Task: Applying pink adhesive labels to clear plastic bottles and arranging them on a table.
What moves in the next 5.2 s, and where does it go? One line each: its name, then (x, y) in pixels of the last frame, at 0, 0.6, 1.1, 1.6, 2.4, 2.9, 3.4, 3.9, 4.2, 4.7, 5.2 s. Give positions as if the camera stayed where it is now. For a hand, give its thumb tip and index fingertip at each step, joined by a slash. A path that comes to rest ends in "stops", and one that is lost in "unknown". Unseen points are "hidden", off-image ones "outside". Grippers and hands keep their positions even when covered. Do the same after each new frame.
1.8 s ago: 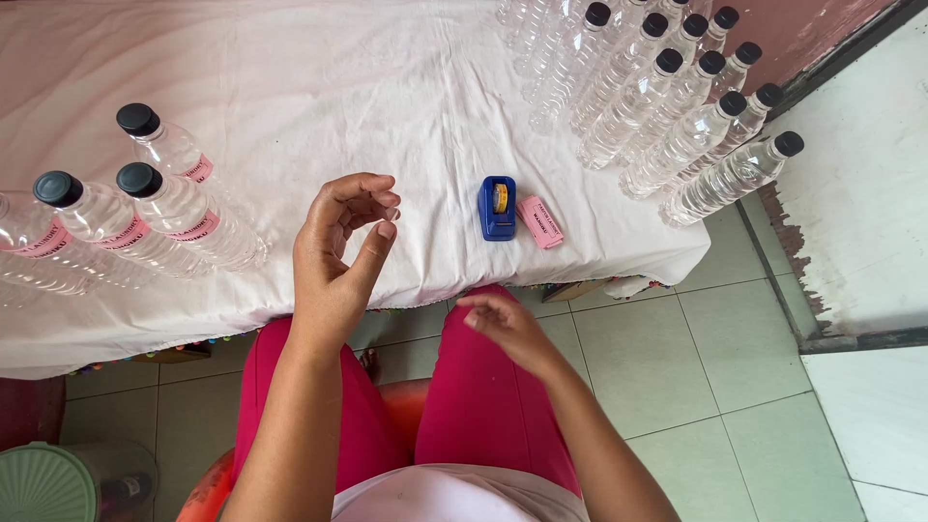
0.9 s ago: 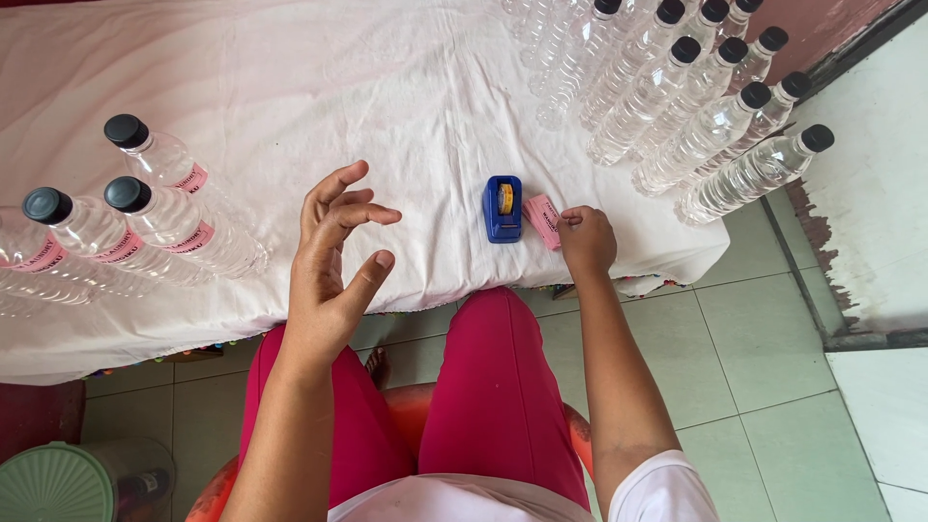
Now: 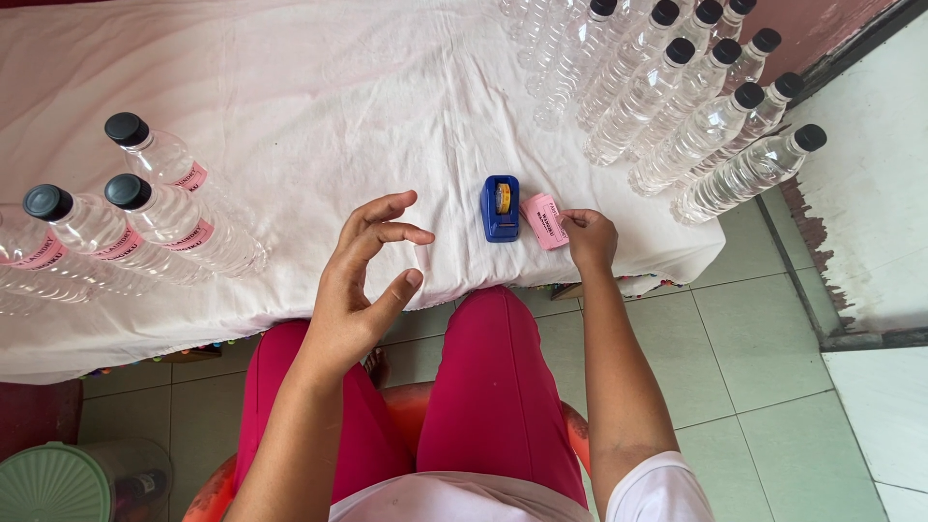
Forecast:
pink printed label: (547, 219) (558, 212) (479, 214) (419, 251) (399, 281) (392, 293) (374, 268) (398, 281) stops
strip of clear tape: hidden hidden (430, 271) (426, 284) (414, 295) (410, 287) (396, 258) (418, 269) stops
left hand: (420, 276)/(429, 240) (423, 278)/(435, 244) (418, 287)/(441, 248) (414, 293)/(437, 254) (399, 278)/(412, 231) (404, 268)/(393, 218) (379, 251)/(324, 214) (366, 278)/(357, 234) (377, 286)/(361, 242) (366, 290)/(323, 239) (428, 268)/(427, 263)
right hand: (560, 222)/(561, 216) (568, 214)/(570, 210) (489, 221)/(492, 204) (440, 247)/(444, 230) (426, 274)/(424, 255) (407, 296)/(416, 258) (423, 286)/(430, 240) (442, 296)/(441, 247) (441, 299)/(438, 250) (447, 301)/(440, 255) (443, 297)/(439, 246)

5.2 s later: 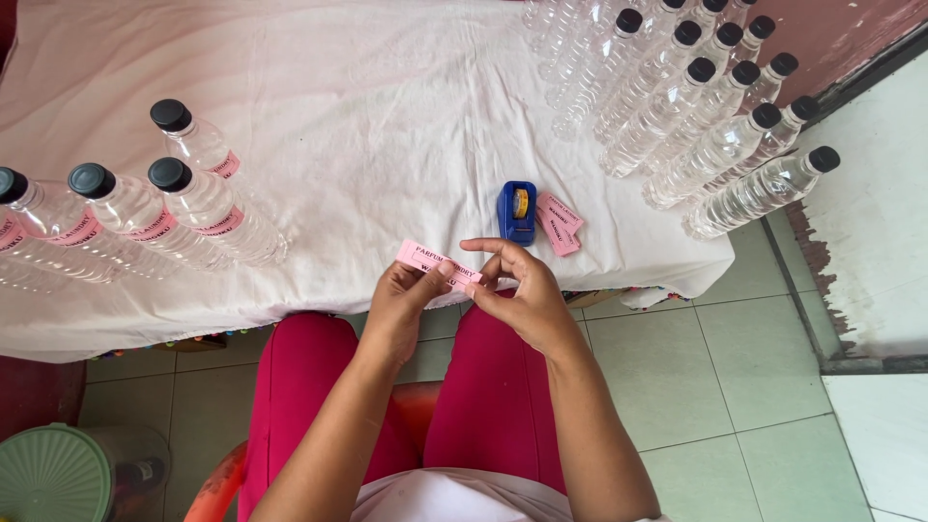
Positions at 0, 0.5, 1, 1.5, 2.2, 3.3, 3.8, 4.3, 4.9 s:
pink printed label: (438, 268) (420, 253) (466, 271) (436, 250) (475, 262) (428, 284) (404, 268) (401, 268) (417, 285)
clear plastic bottle with black cap: (757, 194) (757, 194) (757, 194) (757, 194) (764, 191) (428, 205) (396, 206) (398, 218) (398, 222)
strip of clear tape: (438, 268) (429, 254) (466, 271) (436, 250) (478, 262) (437, 289) (408, 270) (401, 268) (417, 285)
left hand: (452, 265)/(449, 260) (395, 243)/(396, 254) (439, 261)/(441, 277) (407, 246)/(410, 261) (456, 251)/(454, 260) (412, 271)/(404, 288) (383, 259)/(381, 275) (382, 260)/(378, 272) (391, 277)/(391, 293)
right hand: (467, 293)/(465, 243) (488, 283)/(496, 224) (444, 274)/(452, 265) (471, 330)/(465, 250) (723, 184)/(805, 184) (423, 245)/(448, 186) (399, 245)/(418, 181) (415, 257)/(429, 189) (420, 316)/(430, 289)

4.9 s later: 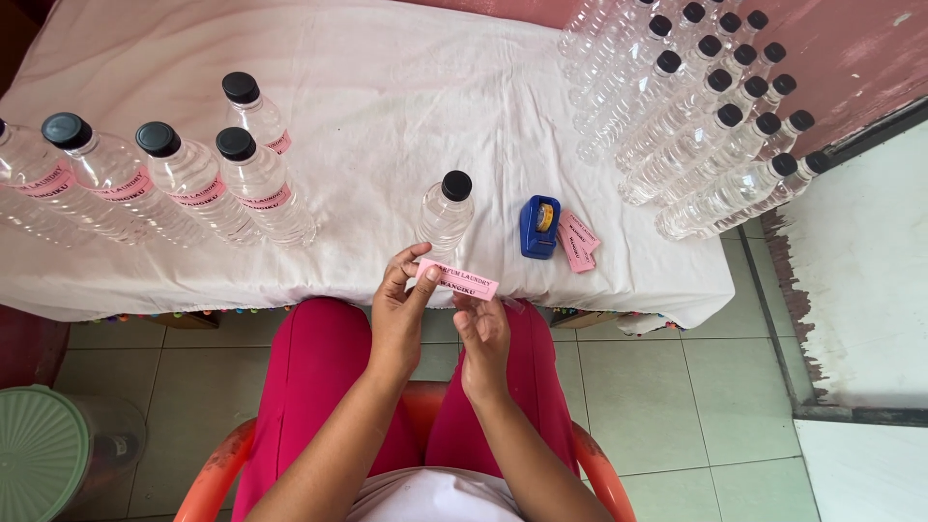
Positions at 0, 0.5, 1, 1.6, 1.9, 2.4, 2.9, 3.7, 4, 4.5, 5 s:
pink printed label: (457, 280) (489, 285) (472, 282) (445, 244) (442, 239) (444, 237) (446, 237) (453, 231) (452, 227) (441, 226) (439, 229)
strip of clear tape: (457, 280) (483, 282) (464, 276) (440, 239) (439, 235) (442, 234) (445, 236) hidden hidden hidden hidden
left hand: (436, 268)/(433, 284) (447, 282)/(443, 262) (409, 247)/(408, 252) (408, 197)/(406, 197) (409, 191)/(410, 191) (423, 189)/(423, 190) (429, 184)/(406, 162) (425, 215)/(425, 182) (447, 241)/(429, 178) (461, 240)/(434, 179) (455, 248)/(431, 185)
right hand: (455, 310)/(464, 286) (478, 286)/(485, 282) (465, 282)/(472, 293) (437, 247)/(447, 258) (432, 244)/(442, 251) (435, 242)/(446, 251) (440, 243)/(452, 255) (446, 231)/(459, 241) (445, 229)/(461, 229) (462, 227)/(474, 223) (469, 218)/(472, 212)

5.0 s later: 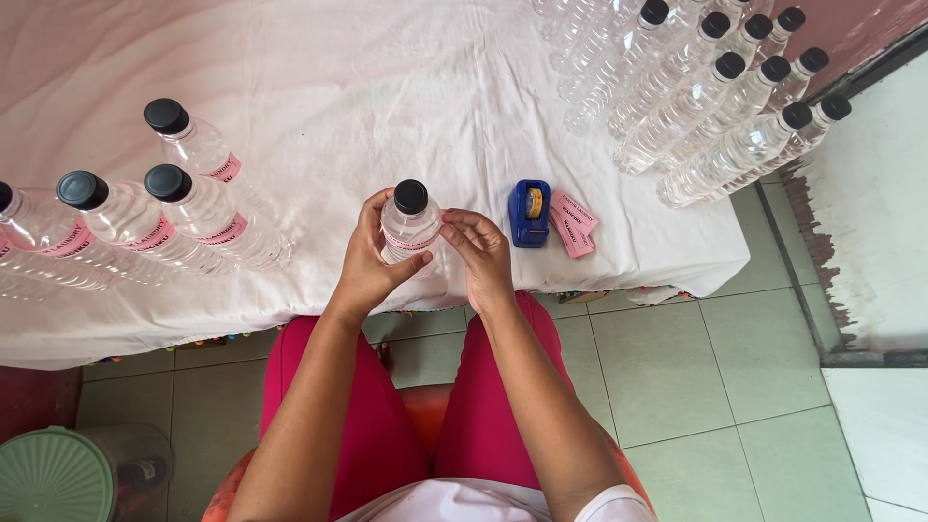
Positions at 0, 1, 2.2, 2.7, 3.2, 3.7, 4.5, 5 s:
pink printed label: (410, 241) (413, 248) (413, 245) (414, 233) (413, 238) (408, 244) (374, 211) (173, 17)
clear plastic bottle with black cap: (409, 228) (413, 233) (413, 232) (414, 223) (411, 229) (409, 238) (372, 216) (181, 23)
left hand: (430, 259)/(396, 193) (432, 268)/(403, 198) (432, 266)/(403, 198) (436, 256)/(402, 185) (431, 259)/(387, 183) (429, 258)/(380, 211) (390, 297)/(371, 253) (389, 294)/(387, 266)
right hand: (442, 225)/(445, 216) (458, 221)/(463, 217) (441, 208)/(439, 204) (443, 201)/(433, 193) (468, 192)/(455, 175) (414, 244)/(424, 195) (377, 183)/(381, 141) outside

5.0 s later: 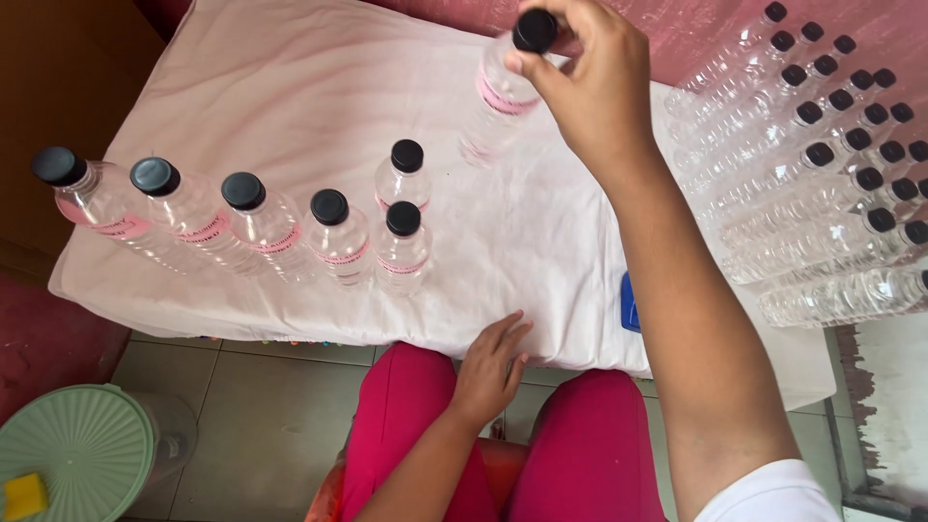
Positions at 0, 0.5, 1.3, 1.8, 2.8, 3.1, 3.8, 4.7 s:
pink printed label: (505, 96) (334, 77) (322, 180) (330, 194) (337, 189) (337, 189) (349, 192) (349, 192)
clear plastic bottle with black cap: (502, 99) (333, 92) (325, 172) (334, 182) (341, 176) (339, 176) (343, 182) (343, 182)
left hand: (525, 353)/(530, 325) (522, 346)/(528, 323) (520, 345)/(528, 323) (520, 345)/(527, 321) (518, 346)/(525, 322) (518, 347)/(525, 321) (502, 344)/(514, 318) (644, 346)/(675, 328)
right hand: (513, 60)/(523, 22) (341, 32)/(370, 31) (318, 155)/(297, 117) (327, 173)/(313, 136) (337, 153)/(310, 119) (331, 157)/(310, 121) (398, 124)/(392, 67) (868, 280)/outside

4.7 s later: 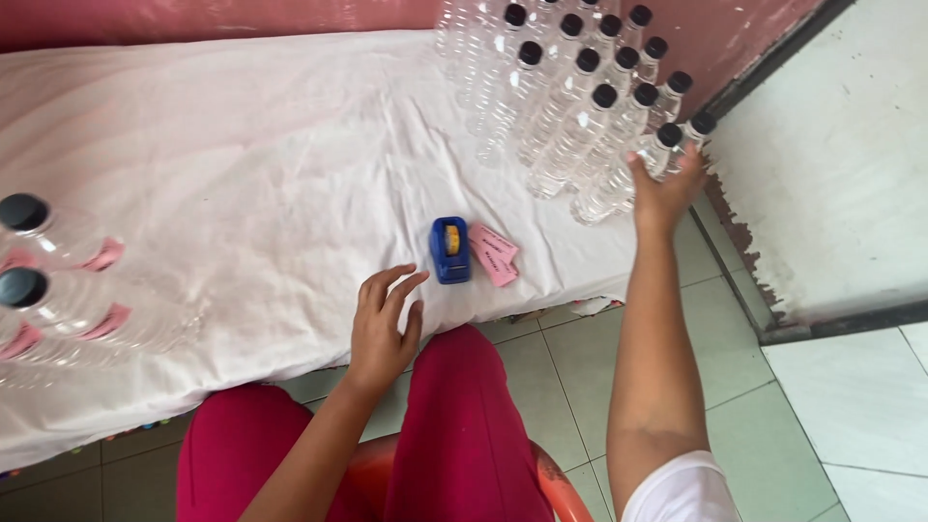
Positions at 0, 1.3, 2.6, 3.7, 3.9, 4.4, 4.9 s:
clear plastic bottle with black cap: (621, 180) (317, 269) stops
left hand: (414, 303)/(426, 275) (328, 301)/(295, 260) (433, 355)/(428, 314) (456, 281)/(445, 237) stops
right hand: (623, 155)/(686, 143) (285, 295)/(319, 230) (474, 269)/(467, 260) (459, 260)/(459, 264) (461, 265)/(461, 268) (469, 277)/(468, 278) (471, 286)/(470, 288)

